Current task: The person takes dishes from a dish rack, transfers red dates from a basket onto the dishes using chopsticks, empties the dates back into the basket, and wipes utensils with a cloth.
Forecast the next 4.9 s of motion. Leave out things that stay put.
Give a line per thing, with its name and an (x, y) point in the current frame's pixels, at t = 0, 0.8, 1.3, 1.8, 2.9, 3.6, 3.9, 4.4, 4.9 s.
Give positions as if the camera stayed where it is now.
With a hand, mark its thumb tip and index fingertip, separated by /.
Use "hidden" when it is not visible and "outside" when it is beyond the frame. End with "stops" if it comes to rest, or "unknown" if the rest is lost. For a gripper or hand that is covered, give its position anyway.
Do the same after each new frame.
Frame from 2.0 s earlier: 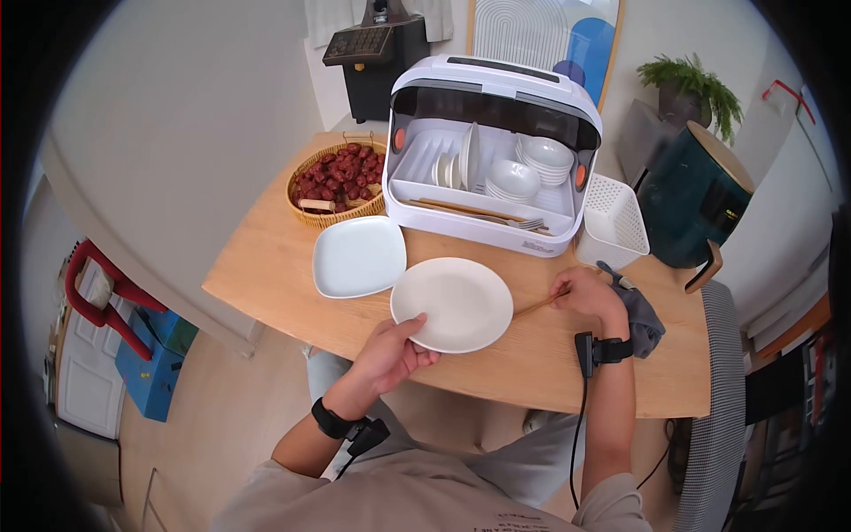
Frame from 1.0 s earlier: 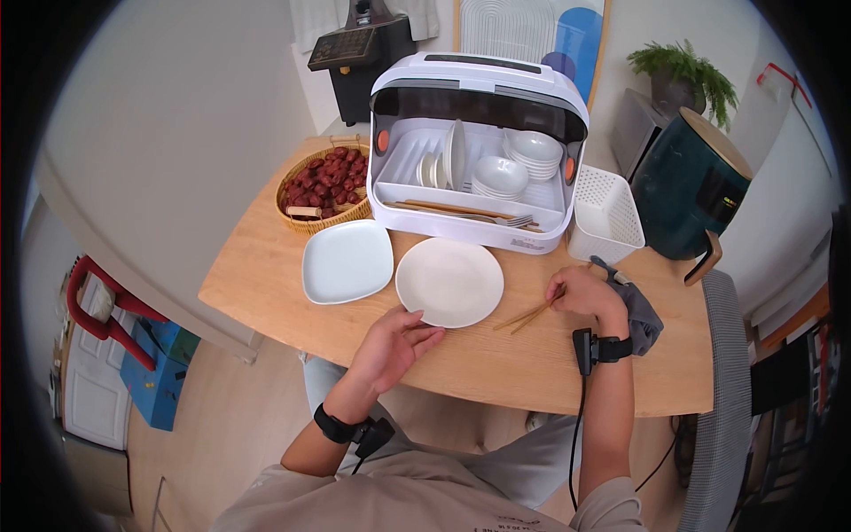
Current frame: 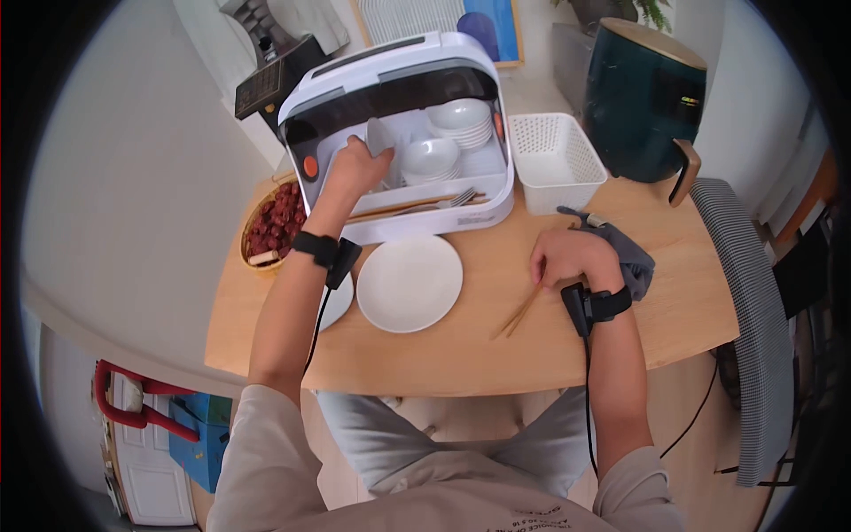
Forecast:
small white saucer: (380, 144) (491, 314) (514, 277) (504, 260) stops
pale blue square plate: (335, 298) (335, 298) (335, 298) (335, 298) (316, 293) stops
pair of wooden chopsticks: (524, 305) (556, 319) (578, 325) (572, 319) (526, 364) (519, 353) (455, 239) (392, 189) (398, 202)
left hand: (386, 150)/(360, 151) (470, 340)/(477, 343) (512, 301)/(523, 307) (487, 313)/(506, 309) (279, 316)/(272, 310) (291, 328)/(282, 313) (254, 292)/(253, 292) (201, 266)/(213, 272) (209, 270)/(220, 273)
right hand: (550, 288)/(544, 279) (577, 280)/(568, 283) (594, 328)/(574, 307) (579, 340)/(567, 314) (503, 394)/(490, 375) (462, 365)/(452, 350) (407, 268)/(386, 249) (370, 210)/(366, 209) (373, 208)/(374, 209)

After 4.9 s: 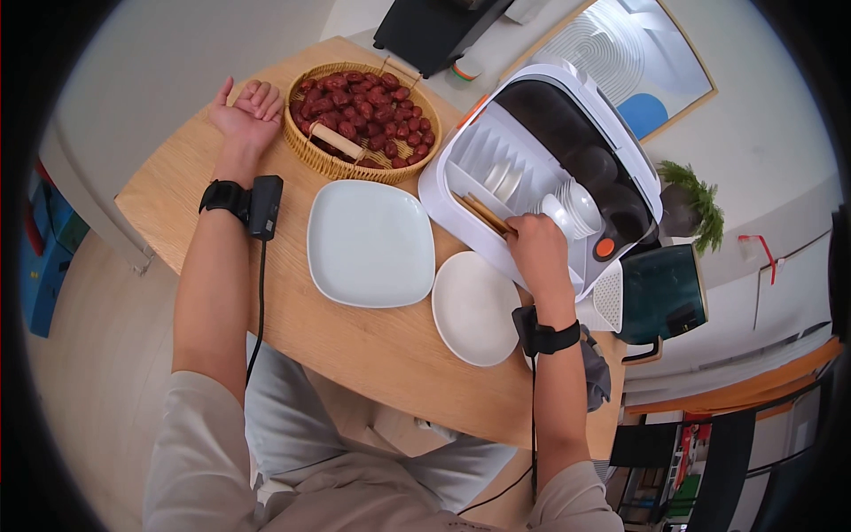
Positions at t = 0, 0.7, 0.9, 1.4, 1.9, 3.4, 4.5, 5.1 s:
small white square bowl: (555, 213) (555, 213) (560, 219) (575, 257) (415, 361) (414, 341) stops
right hand: (517, 230)/(512, 229) (572, 235)/(575, 258) (563, 236)/(570, 254) (595, 275)/(584, 288) (449, 371)/(438, 387) (632, 400)/(617, 408) (578, 428)/(574, 431) (589, 430)/(590, 431)

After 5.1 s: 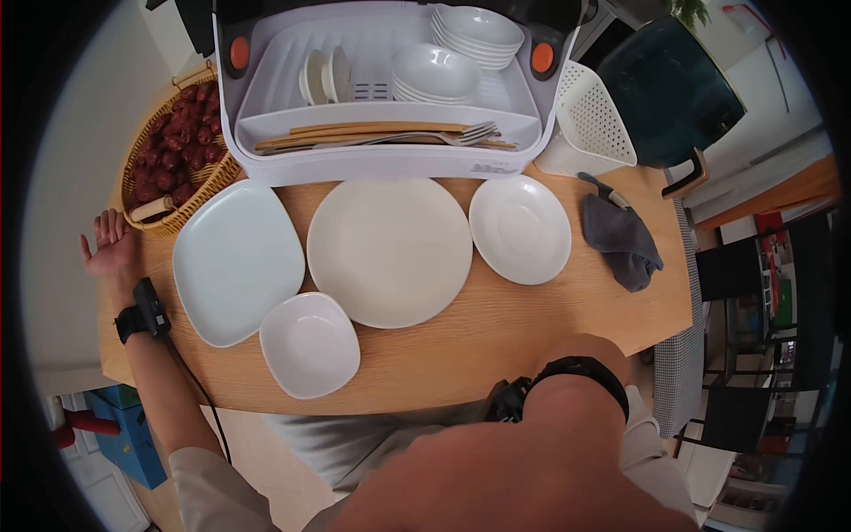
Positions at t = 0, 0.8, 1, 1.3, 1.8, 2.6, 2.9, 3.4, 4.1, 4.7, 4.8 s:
white bowl with spout: (480, 27) (480, 27) (480, 27) (480, 27) (479, 24) (532, 295) (501, 335) (499, 318) stops
right hand: (581, 420)/(588, 419) (477, 455)/(500, 453) (440, 454)/(469, 453) (506, 140)/(532, 146) (501, 50)/(499, 41) (587, 366)/(584, 352) (546, 393)/(544, 381) (542, 378)/(543, 359) (546, 193)/(546, 160) (490, 168)/(493, 142) (489, 170)/(494, 146)

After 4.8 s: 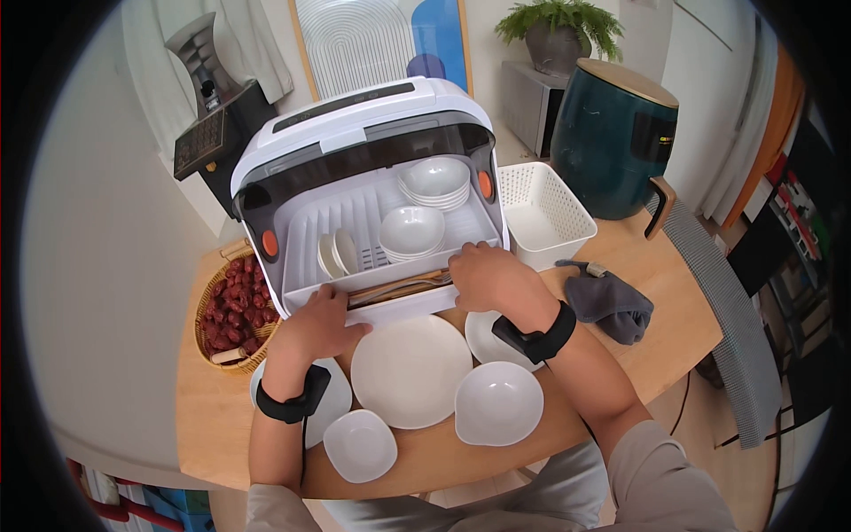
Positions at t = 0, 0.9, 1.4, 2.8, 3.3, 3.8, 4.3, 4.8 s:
right hand: (467, 296)/(467, 275) (467, 289)/(463, 277) (465, 286)/(459, 281) (460, 286)/(455, 283) (457, 302)/(440, 280) (456, 302)/(444, 279) (459, 299)/(454, 287) (457, 301)/(453, 283)

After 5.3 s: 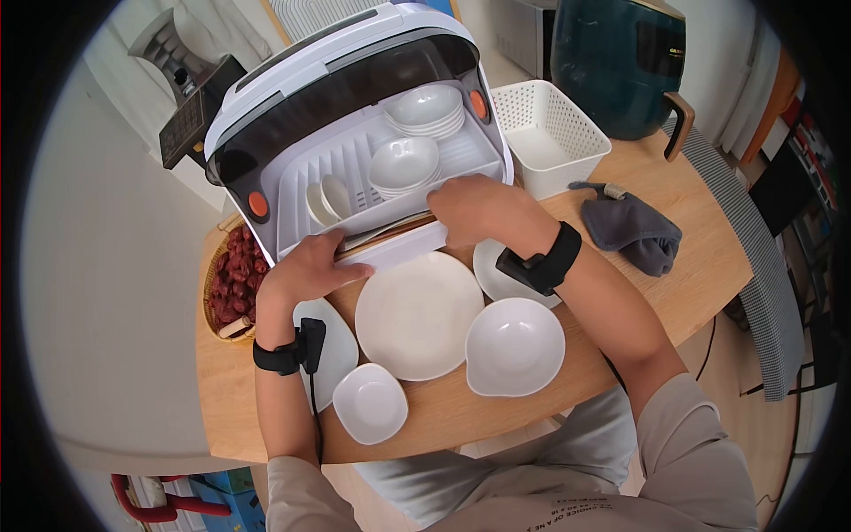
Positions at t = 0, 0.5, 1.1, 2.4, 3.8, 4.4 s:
bundle of chopsticks and forks: (387, 233) (386, 230) (382, 227) (360, 221) (360, 231) (354, 223)
left hand: (369, 270)/(338, 254) (369, 271)/(333, 251) (359, 254)/(322, 246) (337, 254)/(304, 216) (344, 260)/(324, 240) (315, 253)/(292, 241)
right hand: (462, 232)/(459, 218) (448, 243)/(456, 217) (433, 243)/(450, 215) (444, 203)/(447, 189) (415, 206)/(418, 202) (455, 26)/(366, 131)

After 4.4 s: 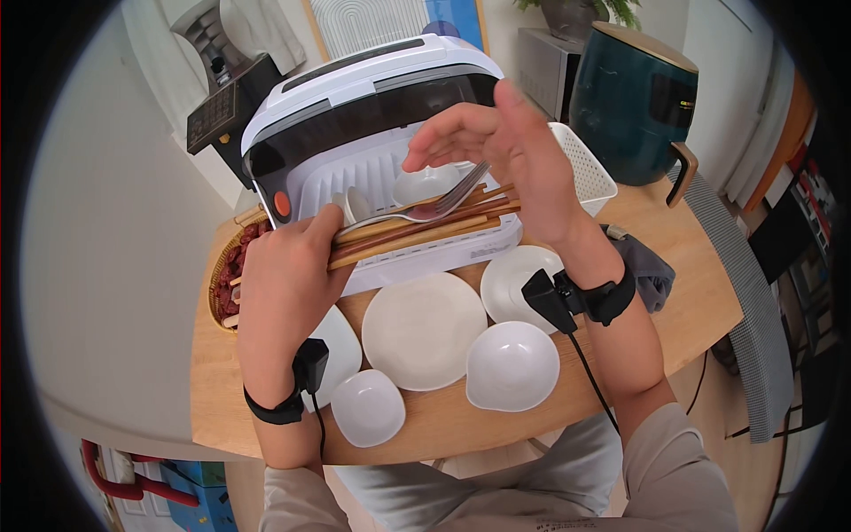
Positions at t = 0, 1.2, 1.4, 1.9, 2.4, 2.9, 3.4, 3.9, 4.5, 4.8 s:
bundle of chopsticks and forks: (386, 233) (382, 255) (382, 249) (389, 256) (377, 251) (218, 217) (232, 229) (232, 238) (254, 253) (262, 251)
single wooden chopstick: hidden hidden hidden hidden hidden (384, 275) (434, 351) (437, 317) (370, 221) (341, 212)
left hand: (345, 255)/(328, 240) (357, 270)/(355, 243) (357, 269)/(351, 244) (365, 273)/(358, 251) (367, 265)/(354, 248) (213, 178)/(242, 205) (201, 170)/(226, 208) (188, 176)/(216, 221) (203, 176)/(210, 223) (220, 176)/(215, 220)
right hand: (506, 79)/(416, 153) (559, 126)/(461, 156) (547, 139)/(454, 151) (548, 168)/(456, 172) (509, 153)/(458, 169) (393, 257)/(391, 222) (470, 329)/(459, 309) (483, 309)/(470, 308) (432, 243)/(403, 236) (417, 231)/(381, 215)

